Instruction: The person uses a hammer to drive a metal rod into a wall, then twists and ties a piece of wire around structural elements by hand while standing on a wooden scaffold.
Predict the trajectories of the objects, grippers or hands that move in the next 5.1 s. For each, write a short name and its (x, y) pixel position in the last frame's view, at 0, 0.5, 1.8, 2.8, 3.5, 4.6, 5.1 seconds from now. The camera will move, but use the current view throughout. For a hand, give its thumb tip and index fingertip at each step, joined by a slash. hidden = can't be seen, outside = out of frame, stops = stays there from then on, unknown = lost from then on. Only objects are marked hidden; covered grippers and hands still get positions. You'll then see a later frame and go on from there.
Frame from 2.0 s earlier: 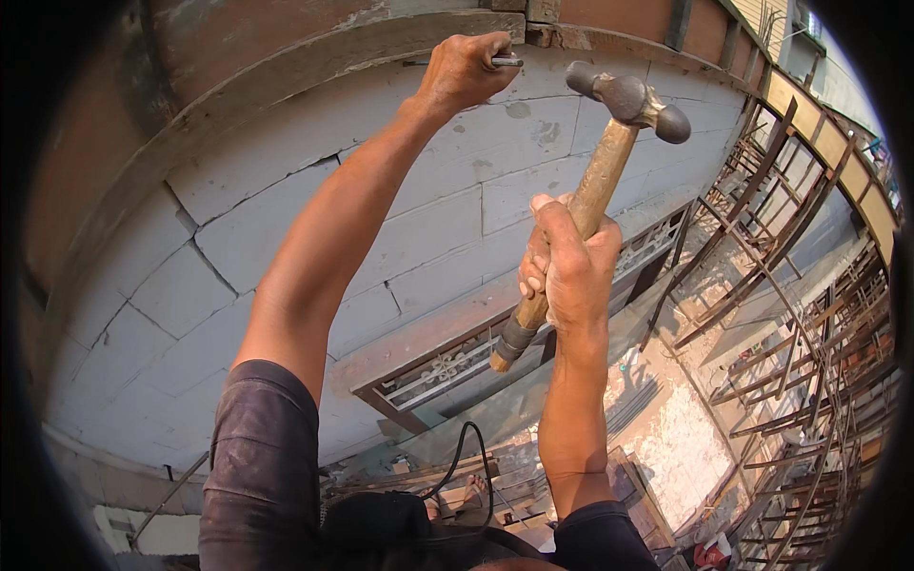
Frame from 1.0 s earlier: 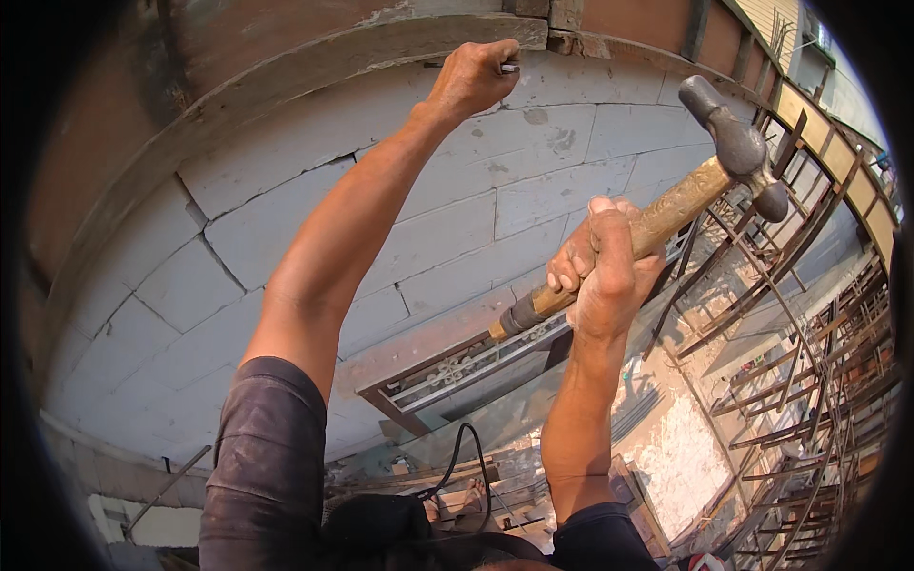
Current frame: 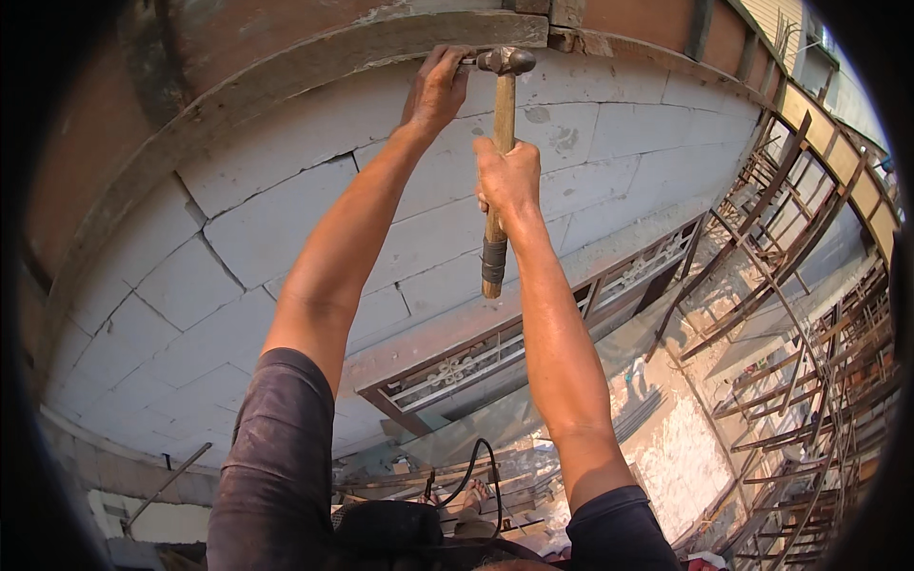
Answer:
ball-peen hammer with wooden handle: (501, 157) (536, 161) (544, 102) (566, 61) (533, 47) (731, 373) (553, 429)
thin metal rod: (451, 61) (442, 62) (483, 57) (414, 54) (430, 62) (651, 290) (521, 363)
left hand: (469, 66)/(472, 50) (455, 65)/(453, 54) (471, 72)/(480, 42) (315, 49)/(300, 42) (313, 52)/(297, 43) (297, 53)/(280, 47) (281, 55)/(266, 50)
right hand: (484, 147)/(494, 172) (494, 162)/(501, 188) (501, 70)/(521, 79) (528, 63)/(553, 78) (534, 64)/(569, 73) (697, 360)/(703, 381) (543, 418)/(549, 431)

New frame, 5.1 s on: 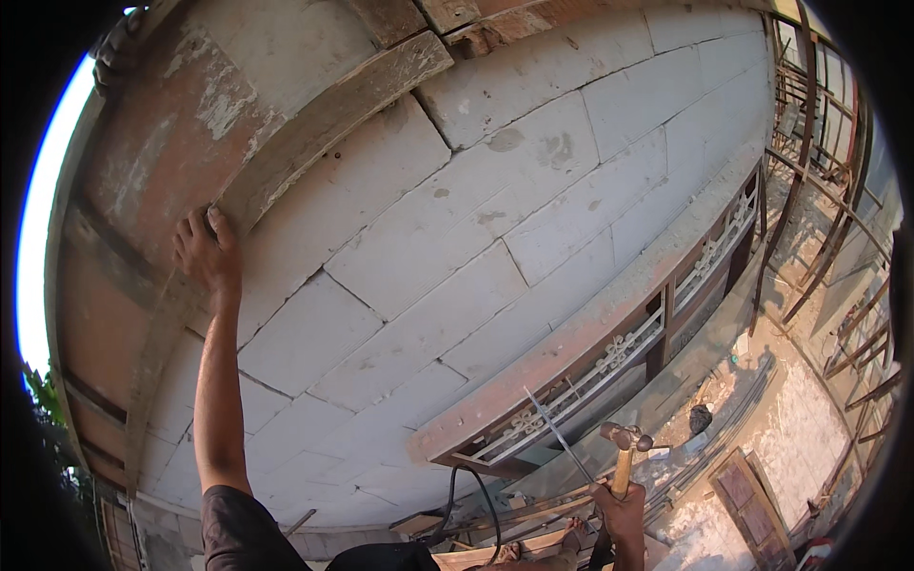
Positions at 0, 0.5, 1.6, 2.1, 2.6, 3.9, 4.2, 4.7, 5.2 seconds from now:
ball-peen hammer with wooden handle: (620, 485) (600, 485) (410, 552) (459, 548) (472, 558) (474, 566) stops
thin metal rod: (560, 437) (521, 425) outside outside outside stops
left hand: (215, 208)/(205, 206) (228, 202)/(216, 200) outside outside outside/(431, 570) outside outside outside outside
right hand: (596, 487)/(603, 501) (571, 484)/(579, 497) (403, 557)/(415, 560) (459, 554)/(464, 547) (474, 567)/(471, 568) (388, 551)/(396, 555) (367, 570)/(376, 570) outside outside

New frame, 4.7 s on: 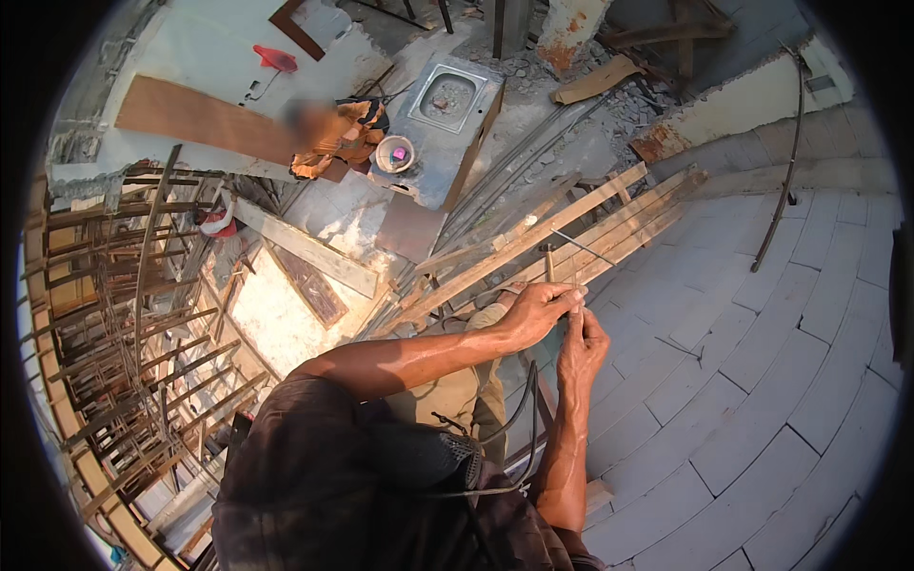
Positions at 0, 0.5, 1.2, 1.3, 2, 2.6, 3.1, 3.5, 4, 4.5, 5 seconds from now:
piece of thin tie wire: (581, 301) (573, 316) (559, 369) (558, 371) (555, 376) (462, 273) (389, 283) (377, 361) (370, 373) (389, 461) (353, 472)
left hand: (579, 297)/(581, 302) (578, 275)/(584, 289) (537, 376)/(557, 367) (536, 377)/(555, 367) (522, 377)/(542, 376) (367, 224)/(370, 219) (315, 333)/(309, 319) (349, 391)/(349, 387) (340, 403)/(344, 400) (351, 424)/(355, 421) (307, 443)/(308, 441)
right hand: (577, 307)/(566, 308) (587, 323)/(581, 316) (564, 380)/(560, 377) (563, 380)/(561, 375) (569, 371)/(569, 380) (568, 294)/(566, 291) (475, 187)/(482, 188) (408, 284)/(418, 274) (391, 298)/(399, 285) (363, 297)/(372, 287) (371, 257)/(386, 248)

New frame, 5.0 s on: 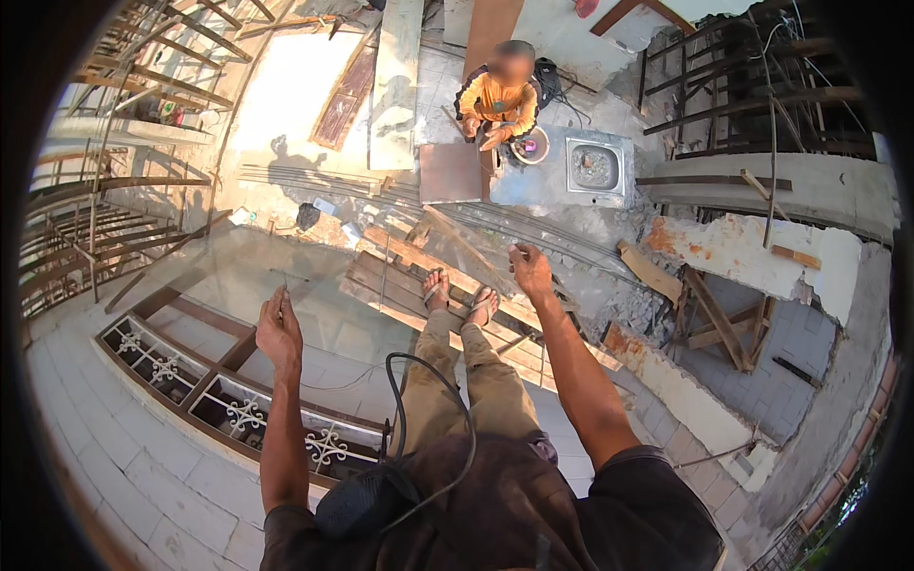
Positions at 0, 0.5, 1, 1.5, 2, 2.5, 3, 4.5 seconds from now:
piece of thin tie wire: (328, 385) (312, 361) (331, 327) (284, 277) (314, 354) (404, 474) (483, 483) (344, 508)
left hand: (286, 296)/(284, 290) (327, 333)/(323, 327) (336, 324)/(337, 323) (226, 234)/(247, 216) (254, 388)/(276, 316) (379, 442)/(376, 374) (483, 514)/(457, 459) (353, 540)/(337, 463)
right hand: (510, 247)/(515, 248) (468, 170)/(487, 177) (441, 207)/(438, 213) (434, 355)/(424, 344) (578, 391)/(498, 216) (458, 539)/(432, 545) (484, 526)/(479, 434) (390, 552)/(366, 469)

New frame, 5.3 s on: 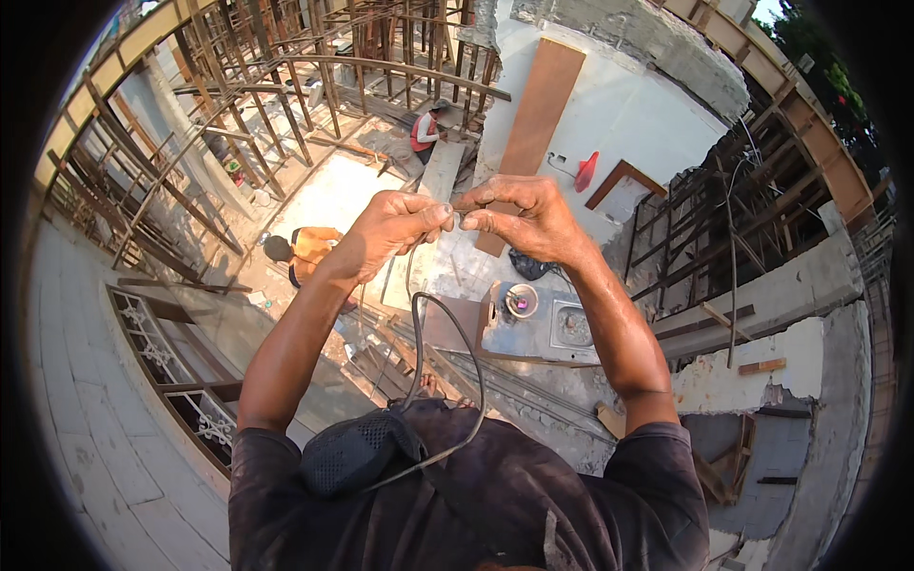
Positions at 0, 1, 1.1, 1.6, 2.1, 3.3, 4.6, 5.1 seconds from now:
piece of thin tie wire: (457, 216) (448, 233) (451, 239) (484, 240) (488, 232) (490, 293) (479, 297) (481, 276)
left hand: (446, 208)/(445, 230) (424, 237)/(424, 235) (426, 238)/(430, 245) (480, 253)/(484, 263) (484, 217)/(484, 240) (471, 306)/(458, 307) (457, 287)/(454, 291) (478, 288)/(475, 294)
right hand: (466, 223)/(461, 206) (483, 236)/(491, 240) (481, 249)/(488, 253) (502, 242)/(485, 216) (501, 236)/(505, 225) (500, 282)/(499, 276) (511, 314)/(499, 310) (496, 292)/(484, 258)

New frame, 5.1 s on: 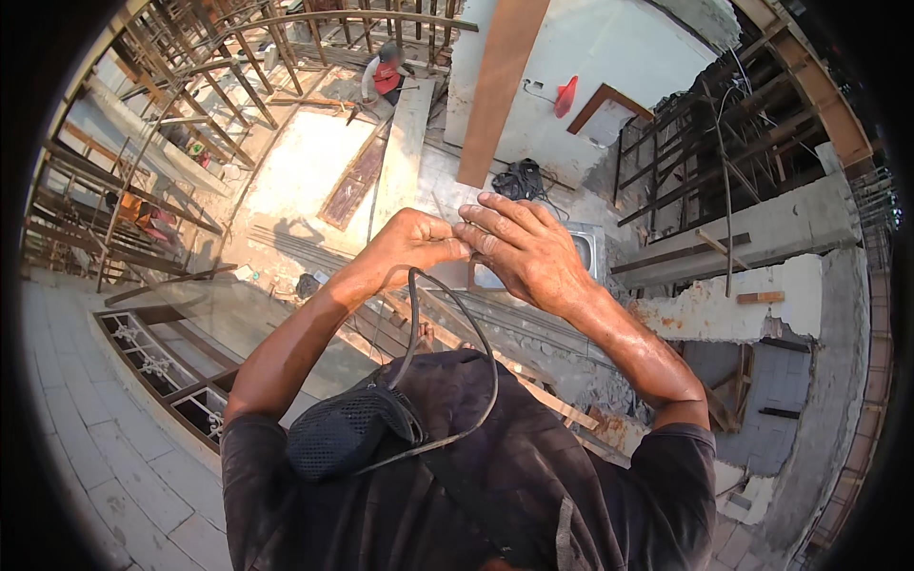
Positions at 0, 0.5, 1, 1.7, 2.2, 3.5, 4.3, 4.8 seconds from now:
piece of thin tie wire: (466, 240) (467, 249) (465, 242) (463, 243) (462, 241) (356, 330) (283, 359) (178, 336)
left hand: (463, 254)/(461, 259) (458, 260)/(455, 250) (454, 243)/(451, 242) (452, 247)/(448, 243) (454, 234)/(451, 249) (323, 355)/(316, 364) (256, 398)/(243, 389) (198, 403)/(190, 385)
right hand: (485, 257)/(466, 221) (474, 266)/(466, 269) (465, 278)/(473, 228) (481, 236)/(464, 242) (489, 257)/(475, 223) (390, 310)/(398, 319) (320, 354)/(333, 352) (196, 270)/(200, 264)

